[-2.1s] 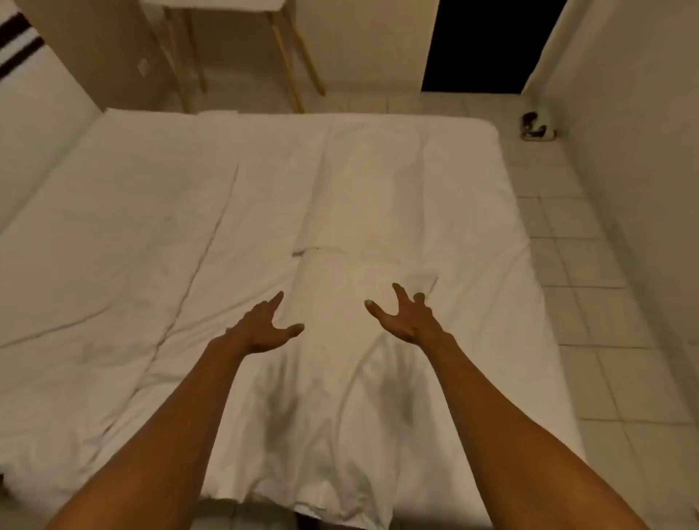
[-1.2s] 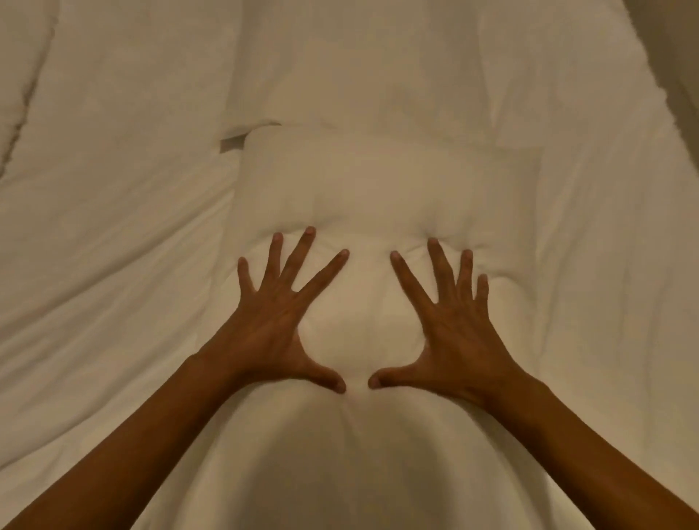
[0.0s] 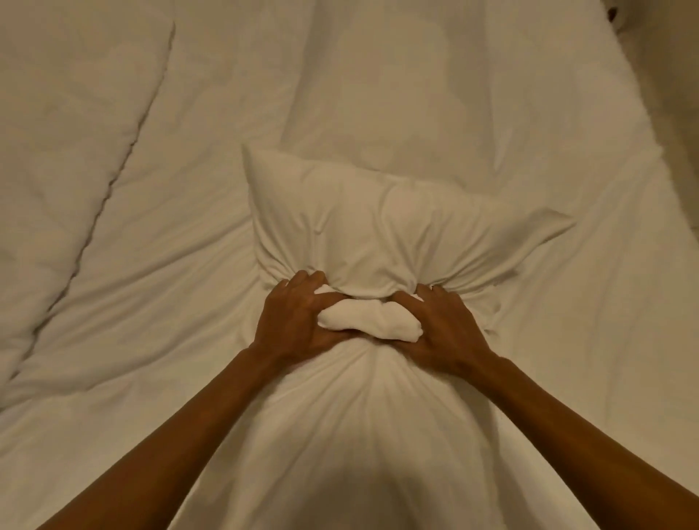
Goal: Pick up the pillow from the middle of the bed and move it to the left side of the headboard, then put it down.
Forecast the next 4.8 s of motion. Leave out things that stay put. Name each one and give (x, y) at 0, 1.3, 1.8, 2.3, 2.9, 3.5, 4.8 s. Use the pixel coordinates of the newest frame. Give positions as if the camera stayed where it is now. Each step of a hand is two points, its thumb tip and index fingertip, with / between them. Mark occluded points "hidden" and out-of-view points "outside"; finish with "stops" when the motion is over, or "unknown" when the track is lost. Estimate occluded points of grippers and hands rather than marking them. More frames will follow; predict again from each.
white pillow: (371, 355) hidden hidden hidden hidden outside outside

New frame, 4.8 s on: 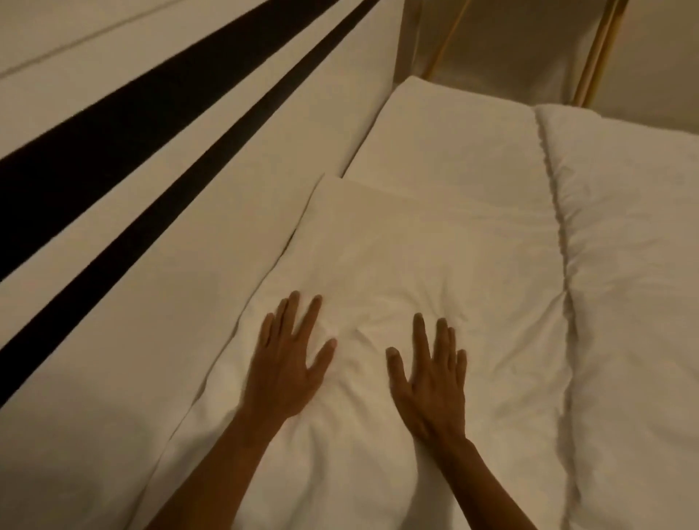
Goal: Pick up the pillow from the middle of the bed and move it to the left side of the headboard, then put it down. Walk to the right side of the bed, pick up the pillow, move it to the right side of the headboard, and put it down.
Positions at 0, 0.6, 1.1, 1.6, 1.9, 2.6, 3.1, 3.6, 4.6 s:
white pillow: (355, 377) (340, 327) stops
left hand: (331, 342)/(315, 298) (321, 401)/(306, 355) (343, 374)/(327, 336) (359, 281)/(353, 247) (337, 280)/(327, 252) (324, 337)/(303, 308) outside unknown
right hand: (393, 352)/(423, 315) (409, 434)/(437, 390) (389, 425)/(419, 385) (401, 308)/(423, 276) (433, 320)/(461, 297) (449, 371)/(476, 347) outside unknown

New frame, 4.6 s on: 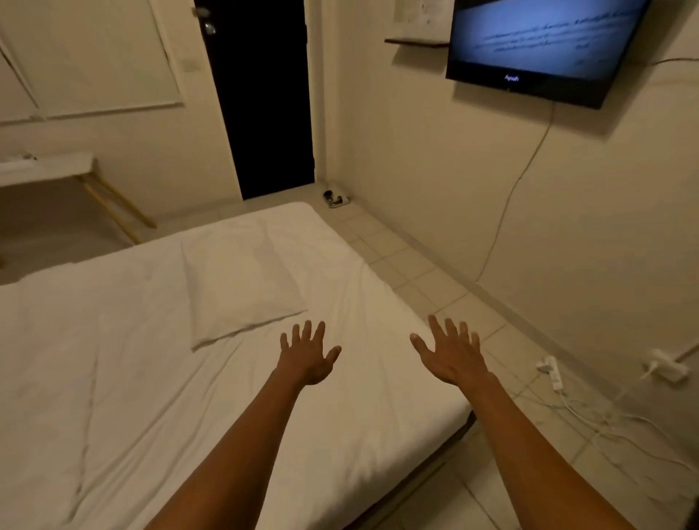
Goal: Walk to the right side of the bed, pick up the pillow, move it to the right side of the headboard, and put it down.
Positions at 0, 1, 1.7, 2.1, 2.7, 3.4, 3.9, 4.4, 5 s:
left hand: (336, 345)/(319, 320) (448, 243)/(424, 242) (418, 196)/(399, 201) (380, 183)/(365, 191) (330, 165)/(318, 175) (269, 155)/(263, 167) (247, 158)/(250, 171) (240, 176)/(250, 190) (230, 223)/(247, 238)
right hand: (415, 334)/(434, 313) (480, 221)/(477, 215) (431, 177)/(426, 176) (392, 166)/(388, 167) (333, 150)/(328, 151) (262, 142)/(254, 145) (225, 148)/(214, 156) (214, 168)/(200, 180) (216, 230)/(207, 251)

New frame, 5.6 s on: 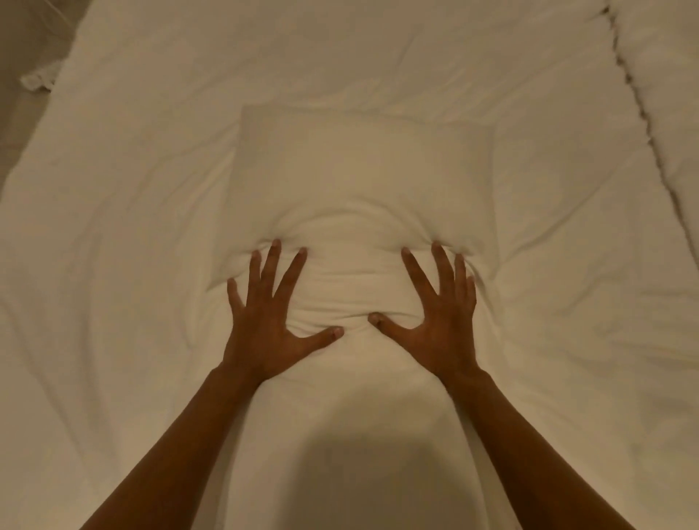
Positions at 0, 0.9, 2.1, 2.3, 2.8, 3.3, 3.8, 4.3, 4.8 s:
white pillow: (355, 317) (360, 333) outside hidden hidden hidden hidden outside outside
left hand: (343, 330)/(299, 250) (325, 320)/(312, 291) unknown
right hand: (371, 314)/(411, 250) (367, 331)/(395, 292) unknown

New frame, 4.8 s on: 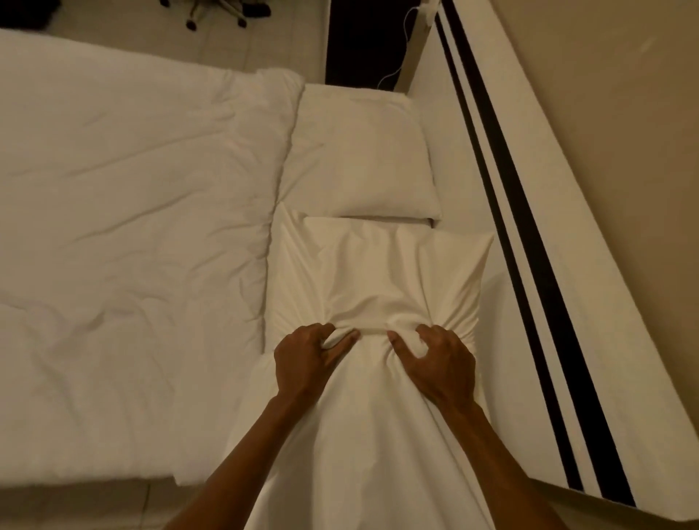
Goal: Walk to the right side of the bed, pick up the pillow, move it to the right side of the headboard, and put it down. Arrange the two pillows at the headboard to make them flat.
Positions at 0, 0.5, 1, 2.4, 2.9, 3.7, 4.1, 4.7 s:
white pillow: (374, 361) (399, 307) (392, 319) (387, 322) stops
left hand: (356, 329)/(327, 353) (391, 280)/(370, 297) (374, 314)/(352, 292) (378, 358)/(360, 337) (370, 335)/(358, 316) (368, 274)/(364, 257) (382, 271)/(376, 254) (379, 324)/(377, 303)
right hand: (391, 334)/(414, 340) (416, 278)/(428, 279) (407, 304)/(419, 284) (401, 354)/(433, 341) (418, 334)/(441, 323) (410, 276)/(418, 261) (404, 272)/(407, 256) (424, 328)/(429, 308)

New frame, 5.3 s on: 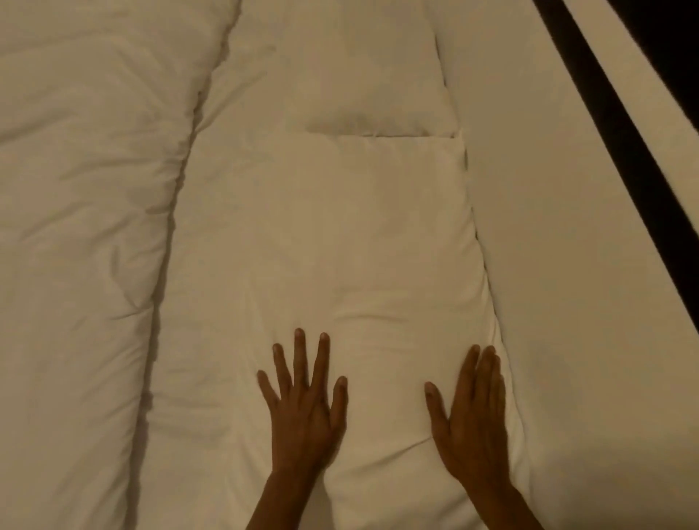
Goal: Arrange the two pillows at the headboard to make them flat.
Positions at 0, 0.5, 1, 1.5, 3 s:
left hand: (341, 381)/(321, 338) (304, 460)/(271, 421) (273, 519)/(223, 495) (310, 477)/(285, 427) (336, 306)/(316, 271)
right hand: (431, 388)/(476, 352) (444, 491)/(499, 452) (431, 475)/(496, 438) (406, 477)/(486, 443) (420, 281)/(441, 252)

